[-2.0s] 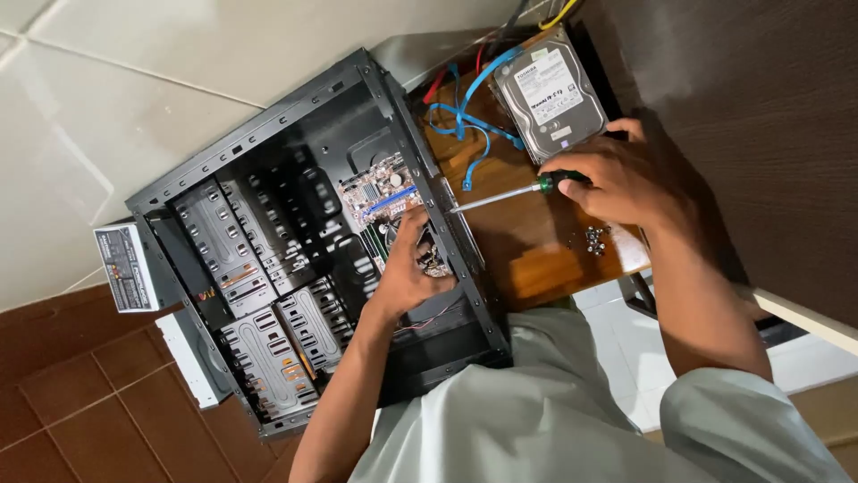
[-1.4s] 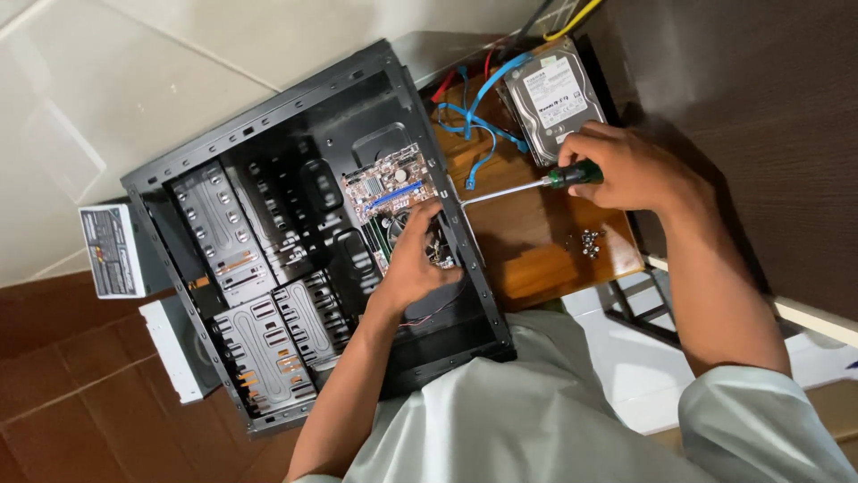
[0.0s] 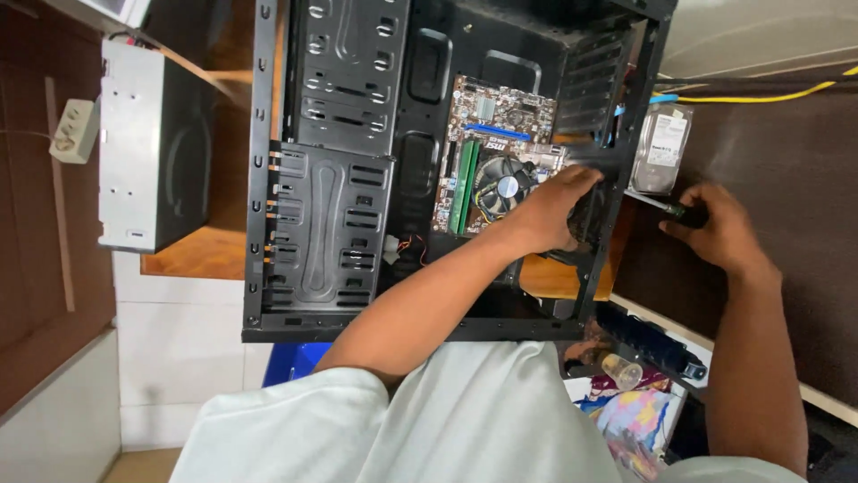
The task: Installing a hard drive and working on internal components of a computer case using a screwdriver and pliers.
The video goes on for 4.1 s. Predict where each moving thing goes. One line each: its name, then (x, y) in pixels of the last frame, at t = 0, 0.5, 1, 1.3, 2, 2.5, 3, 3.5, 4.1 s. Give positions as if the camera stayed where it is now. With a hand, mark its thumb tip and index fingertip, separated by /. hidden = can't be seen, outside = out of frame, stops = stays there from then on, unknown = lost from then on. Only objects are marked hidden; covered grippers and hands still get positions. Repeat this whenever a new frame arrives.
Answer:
green-handled screwdriver: (674, 209) (679, 202) (688, 211) (694, 212) (686, 214) (699, 202) (687, 203) (683, 209) (683, 218)
left hand: (576, 249)/(598, 173) (579, 247)/(601, 174) (581, 250)/(599, 175) (598, 250)/(608, 177) (579, 253)/(603, 177) (583, 256)/(612, 176) (620, 244)/(614, 181) (662, 269)/(616, 182) (652, 258)/(613, 176)
right hand: (667, 228)/(683, 206) (676, 218)/(666, 195) (698, 227)/(684, 217) (709, 225)/(688, 212) (735, 232)/(749, 214) (766, 211)/(767, 192) (742, 219)/(752, 195) (737, 227)/(749, 205) (754, 243)/(748, 225)

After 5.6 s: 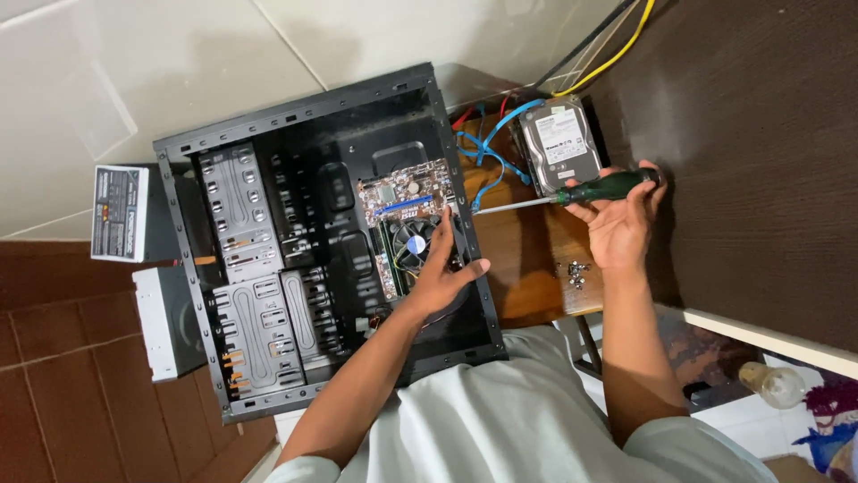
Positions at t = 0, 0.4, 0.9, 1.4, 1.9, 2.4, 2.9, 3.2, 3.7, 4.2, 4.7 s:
left hand: (487, 265)/(444, 204) (486, 266)/(444, 204) (487, 267)/(443, 203) (487, 268)/(437, 205) (492, 282)/(443, 209) (489, 281)/(443, 208) stops
right hand: (654, 184)/(646, 166) (655, 185)/(646, 166) (659, 162)/(653, 140) (637, 161)/(644, 151) (645, 167)/(642, 154) (648, 163)/(627, 152) (655, 173)/(647, 159) (656, 158)/(642, 157) (654, 172)/(641, 144) (663, 170)/(643, 150) (671, 172)/(634, 154)

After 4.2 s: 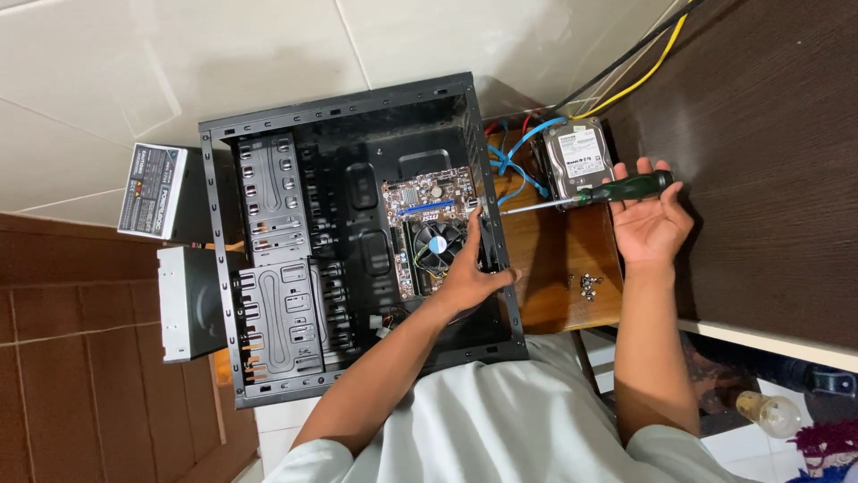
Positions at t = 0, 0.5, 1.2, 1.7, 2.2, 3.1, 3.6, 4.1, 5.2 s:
right hand: (684, 183)/(664, 165) (692, 184)/(656, 167) (665, 188)/(655, 169) (685, 189)/(660, 166) (668, 190)/(662, 170) (662, 189)/(664, 165) (666, 180)/(654, 172) (667, 185)/(657, 172) (661, 165)/(652, 157)

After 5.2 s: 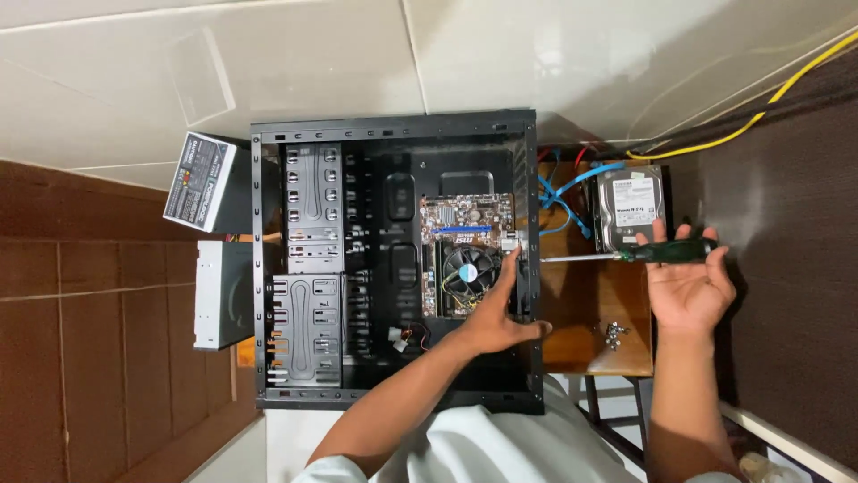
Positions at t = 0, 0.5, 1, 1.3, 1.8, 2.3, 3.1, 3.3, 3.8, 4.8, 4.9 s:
left hand: (550, 328)/(519, 244) (551, 327)/(518, 243) (549, 332)/(517, 248) (549, 335)/(517, 251) (552, 339)/(518, 255) (554, 340)/(519, 255) (554, 338)/(519, 252) (552, 342)/(517, 252) (540, 328)/(516, 256) (532, 327)/(516, 258) (532, 325)/(514, 257)
right hand: (719, 246)/(710, 233) (718, 262)/(709, 249) (722, 279)/(712, 250) (728, 264)/(716, 245) (732, 263)/(709, 239) (738, 240)/(705, 232) (729, 239)/(696, 235) (728, 253)/(697, 239) (725, 258)/(694, 250) (720, 249)/(698, 245) (729, 257)/(701, 242)

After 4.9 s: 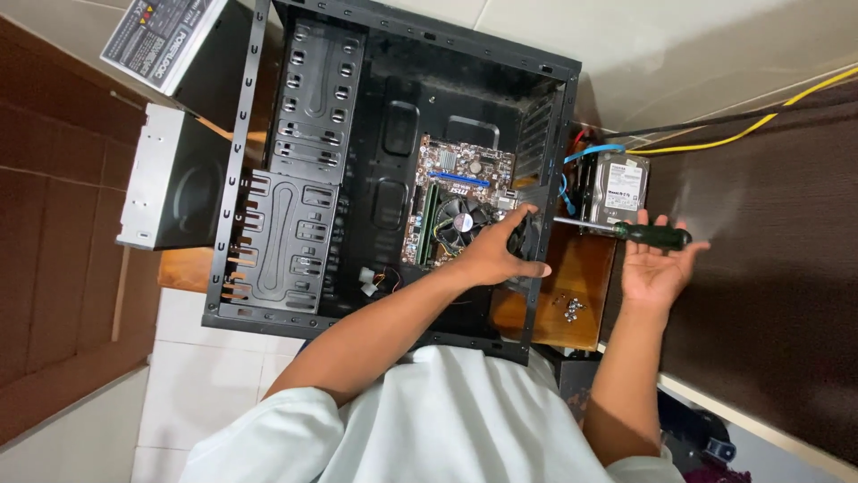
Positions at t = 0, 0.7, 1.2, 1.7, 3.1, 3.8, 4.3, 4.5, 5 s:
right hand: (707, 243)/(680, 229) (706, 244)/(687, 227) (689, 241)/(684, 227) (712, 245)/(686, 226) (710, 230)/(685, 225) (702, 231)/(675, 227) (691, 249)/(684, 223) (701, 239)/(682, 229) (691, 254)/(681, 225)

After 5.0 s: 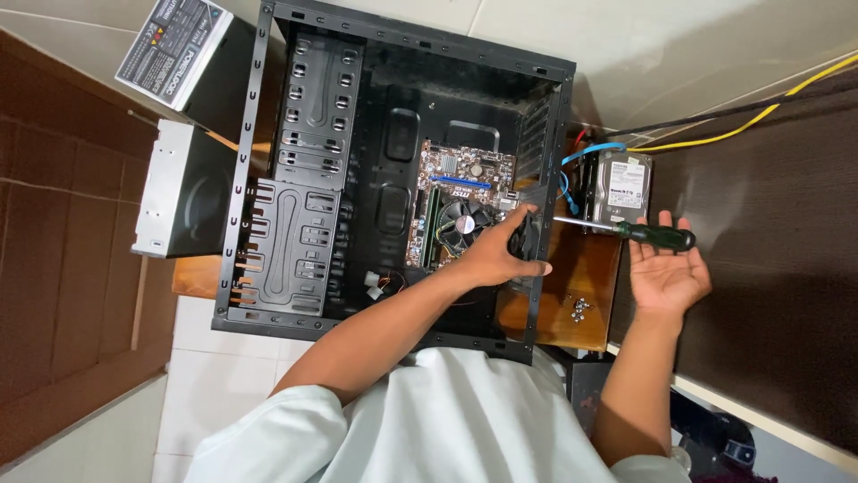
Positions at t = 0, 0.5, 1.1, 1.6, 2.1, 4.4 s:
right hand: (693, 251)/(682, 222) (696, 239)/(668, 231) (702, 238)/(674, 230) (693, 244)/(683, 224) (727, 237)/(679, 219) (779, 429)/(758, 416)

